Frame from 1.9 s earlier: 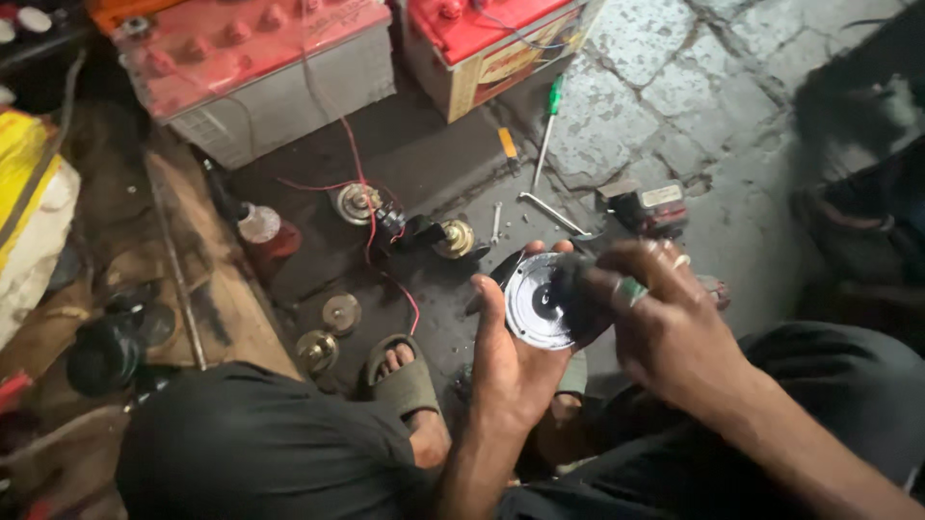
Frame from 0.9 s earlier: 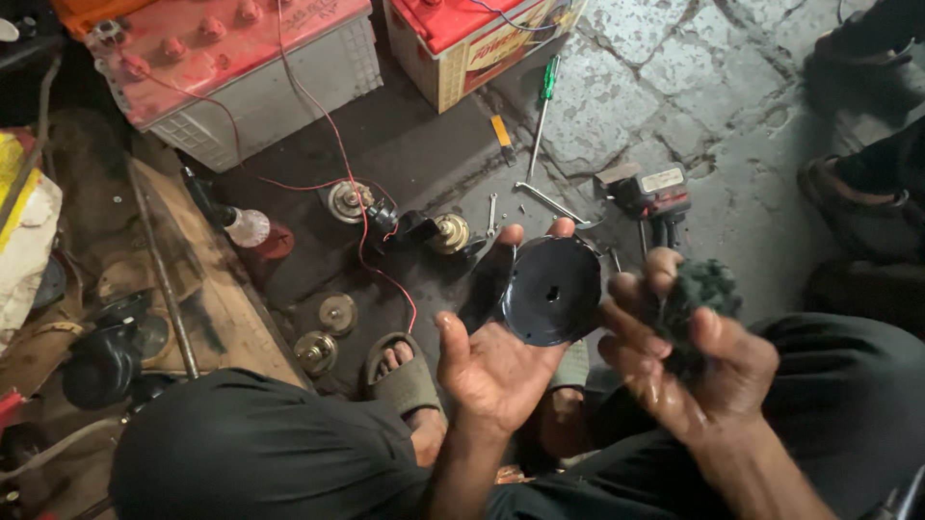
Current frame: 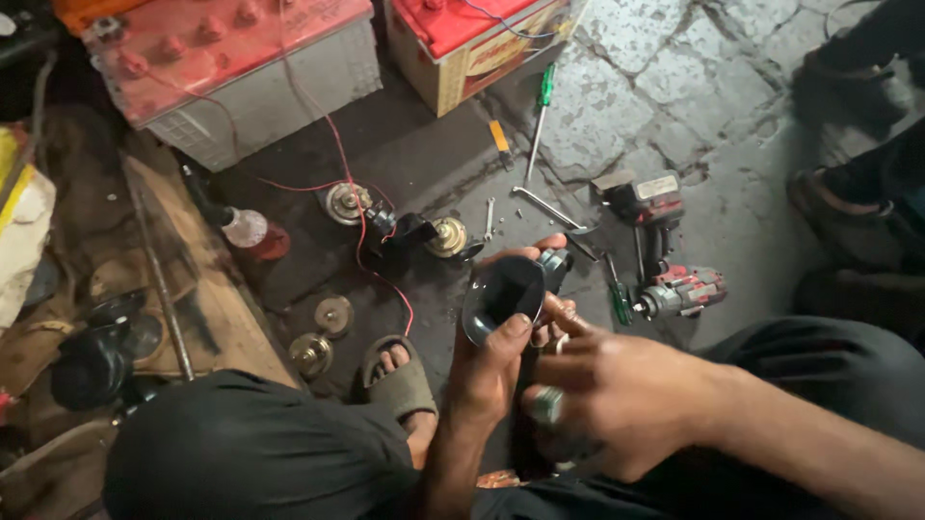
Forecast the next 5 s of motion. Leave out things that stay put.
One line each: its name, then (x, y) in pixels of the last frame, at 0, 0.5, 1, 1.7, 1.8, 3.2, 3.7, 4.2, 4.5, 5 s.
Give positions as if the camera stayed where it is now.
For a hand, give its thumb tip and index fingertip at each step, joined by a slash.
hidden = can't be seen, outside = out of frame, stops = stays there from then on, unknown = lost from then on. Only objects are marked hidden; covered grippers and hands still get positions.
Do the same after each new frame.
black plastic horn housing: (509, 299) (558, 298) (550, 305) (553, 258) (536, 276) (513, 323) (527, 345) (370, 312) (332, 304) (354, 277)
dark green scouring pad: (724, 274) (736, 254) (804, 177) (763, 162) (731, 193) (474, 415) (473, 413) (574, 242) (462, 308) (415, 291)
dark blue patterned rag: hidden hidden hidden hidden hidden hidden hidden (475, 384) (475, 384) (476, 410)
left hand: (525, 320)/(526, 254) (483, 305)/(509, 248) (516, 304)/(559, 255) (435, 291)/(513, 217) (427, 287)/(510, 218) (442, 301)/(496, 286) (445, 298)/(505, 288) (272, 295)/(337, 260) (220, 295)/(273, 257) (253, 267)/(307, 225)
right hand: (593, 463)/(557, 430) (700, 276)/(679, 264) (746, 252)/(707, 253) (750, 219)/(691, 206) (759, 235)/(697, 211) (544, 387)/(512, 349) (560, 370)/(525, 334) (612, 238)/(593, 223) (477, 322)/(479, 315) (485, 417)/(492, 404)

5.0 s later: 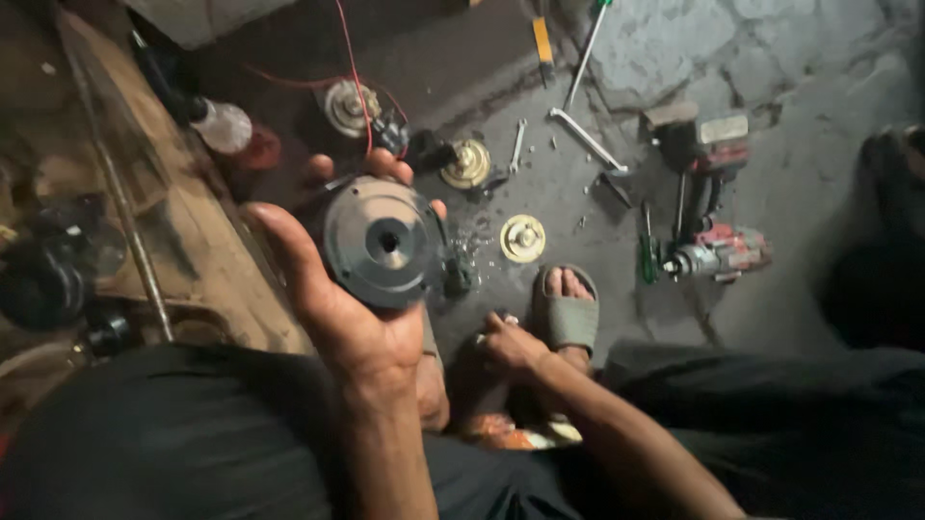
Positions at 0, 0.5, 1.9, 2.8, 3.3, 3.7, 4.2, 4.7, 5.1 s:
black plastic horn housing: (383, 243) (483, 278) (453, 299) (475, 332) (458, 323) (480, 327) (448, 287) (522, 306) (526, 298)
dark blue patterned rag: (484, 364) (490, 216) (446, 394) (728, 404) (517, 348) (499, 461) (741, 439) (655, 280) outside
left hand: (252, 221)/(327, 163) (416, 223)/(441, 166) (371, 267)/(431, 188) (366, 295)/(436, 181) (387, 270)/(450, 190) (378, 280)/(417, 173) (469, 266)/(425, 258) (428, 289)/(500, 203) (430, 260)/(505, 214)
right hand: (490, 367)/(499, 355) (515, 229)/(508, 193) (462, 349)/(437, 298) (589, 252)/(590, 213) (490, 325)/(470, 285) (510, 425)/(484, 387) (532, 251)/(546, 202) (554, 195)/(550, 216) (754, 114)/(673, 109)

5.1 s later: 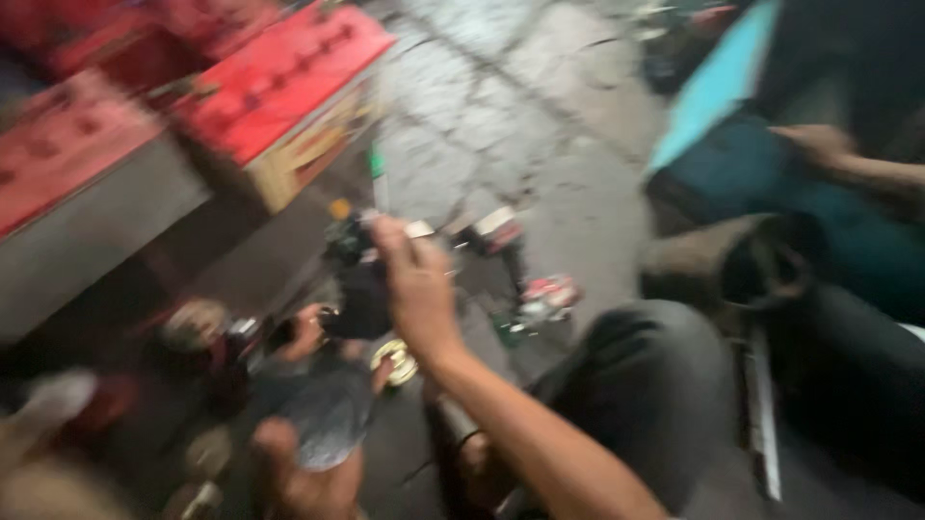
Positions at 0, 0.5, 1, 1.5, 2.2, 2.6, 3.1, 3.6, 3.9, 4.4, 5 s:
black plastic horn housing: (318, 404) (285, 416) (280, 392) (272, 401) (286, 429) (362, 399) (374, 436) (385, 468) stops
dark blue patterned rag: (356, 267) (262, 519) outside outside (180, 518) (382, 254) (324, 282) (236, 393) (118, 395) (167, 381) (267, 264)
left hand: (253, 415)/(307, 348) (234, 396)/(288, 353) (271, 383)/(312, 361) (272, 391)/(313, 365) (250, 396)/(301, 320) (349, 365)/(379, 357) (435, 362)/(421, 367) (229, 325)/(256, 302) (517, 353)/(492, 316) (256, 317)/(315, 300) (399, 356)/(371, 274)
right hand: (379, 226)/(357, 236) (417, 420)/(411, 427) (358, 499)/(324, 444) (378, 446)/(340, 440) (448, 412)/(422, 402) (533, 214)/(509, 196) (516, 294)/(474, 273) (468, 411)/(440, 394) (398, 366)/(335, 333) (346, 417)/(292, 375) (367, 183)/(338, 205)

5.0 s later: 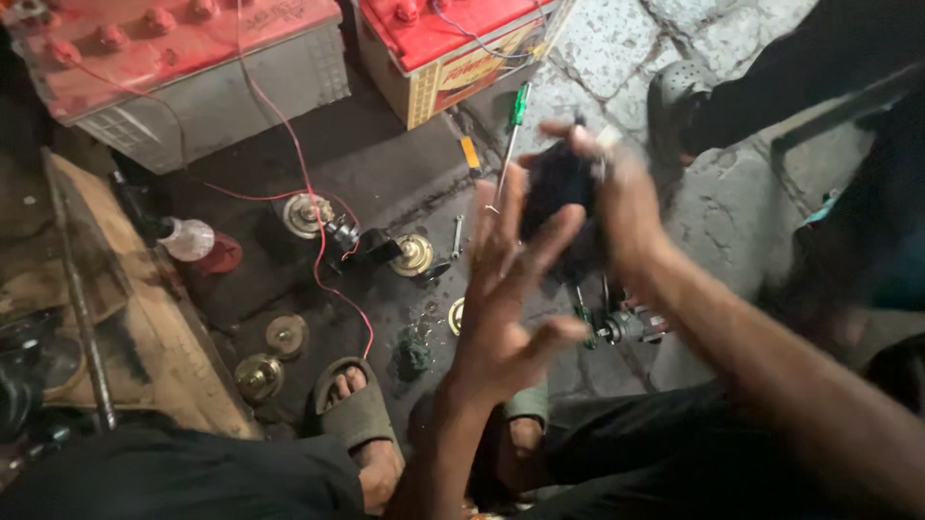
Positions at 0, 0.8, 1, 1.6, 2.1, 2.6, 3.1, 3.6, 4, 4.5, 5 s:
dark green scouring pad: (415, 351) (415, 351) (415, 351) hidden hidden (440, 249) (464, 223) (503, 222) (467, 266) (476, 287) (465, 319)
dark blue patterned rag: (561, 209) (439, 425) (460, 457) stops
round metal diaphragm disc: (286, 334) (286, 334) (286, 334) hidden hidden hidden (345, 248) (376, 252) (394, 272) (401, 279) (413, 283)
left hand: (564, 338)/(553, 241) (516, 417)/(493, 403) (510, 410)/(503, 397) (355, 255)/(341, 254) (373, 238)/(357, 232) (379, 268)/(372, 245) (176, 296)/(259, 176) (242, 276)/(308, 205) (274, 282)/(332, 223) (285, 278)/(369, 218) (312, 270)/(403, 227)
right hand: (565, 139)/(512, 152) (533, 327)/(503, 288) (528, 325)/(507, 295) (489, 338)/(491, 312) (870, 229)/(846, 188) (811, 214)/(803, 177) (502, 193)/(483, 170) (490, 198)/(475, 178) (440, 292)/(412, 254) (445, 307)/(437, 277) (451, 339)/(409, 291)

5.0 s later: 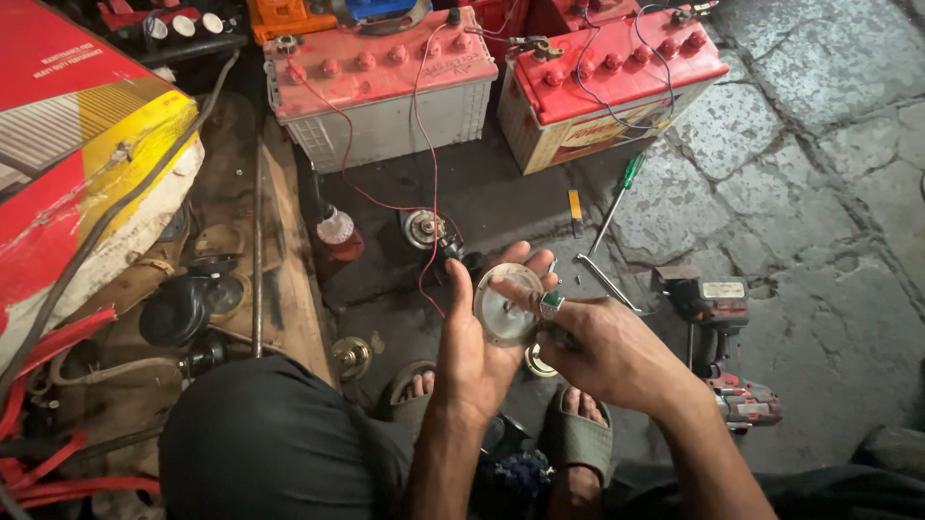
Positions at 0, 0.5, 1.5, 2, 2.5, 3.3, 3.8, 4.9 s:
dark green scouring pad: (558, 338) (554, 335) (519, 344) (600, 330) (587, 329) (541, 326) (537, 324) (548, 330)
round metal diaphragm disc: (509, 303) (506, 305) (481, 300) (483, 298) (517, 303) (515, 310) (525, 308) (531, 317)
left hand: (446, 265)/(523, 248) (450, 266)/(521, 248) (419, 271)/(479, 244) (419, 268)/(480, 240) (446, 274)/(504, 227) (468, 277)/(527, 244) (485, 272)/(554, 258) (495, 277)/(564, 258)
right hand: (546, 350)/(518, 300) (542, 350)/(506, 290) (516, 359)/(501, 314) (608, 326)/(588, 310) (548, 320)/(551, 315) (542, 351)/(525, 300) (543, 352)/(529, 299) (552, 382)/(542, 307)

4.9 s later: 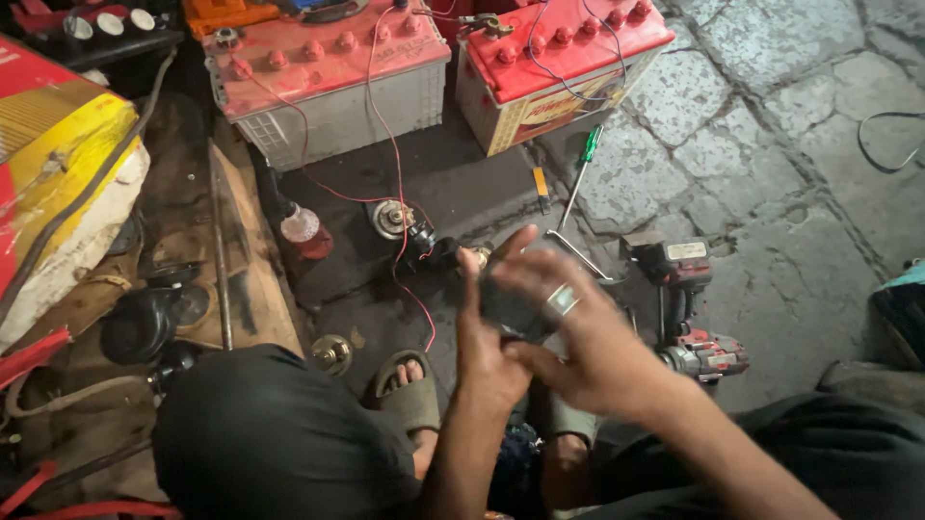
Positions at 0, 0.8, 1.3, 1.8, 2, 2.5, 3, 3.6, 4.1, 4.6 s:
dark green scouring pad: (516, 305) (520, 301) (564, 279) (565, 278) (538, 299) (533, 329) (650, 305) (648, 322) (624, 315) hidden
round metal diaphragm disc: (503, 296) (512, 304) (520, 304) (524, 299) (515, 304) (512, 302) (521, 298) (530, 297) (500, 302) (526, 305)
left hand: (460, 257)/(527, 232) (462, 275)/(526, 247) (446, 277)/(499, 226) (442, 276)/(531, 232) (436, 277)/(523, 244) (429, 273)/(528, 249) (430, 264)/(526, 225) (458, 261)/(532, 233) (440, 262)/(509, 247) (469, 258)/(531, 250)
right hand: (524, 356)/(507, 282) (530, 320)/(520, 272) (577, 292)/(567, 254) (585, 294)/(559, 256) (560, 331)/(530, 271) (545, 368)/(509, 321) (699, 282)/(678, 292) (672, 267)/(641, 283) (591, 312)/(586, 305) (615, 243)/(611, 326)

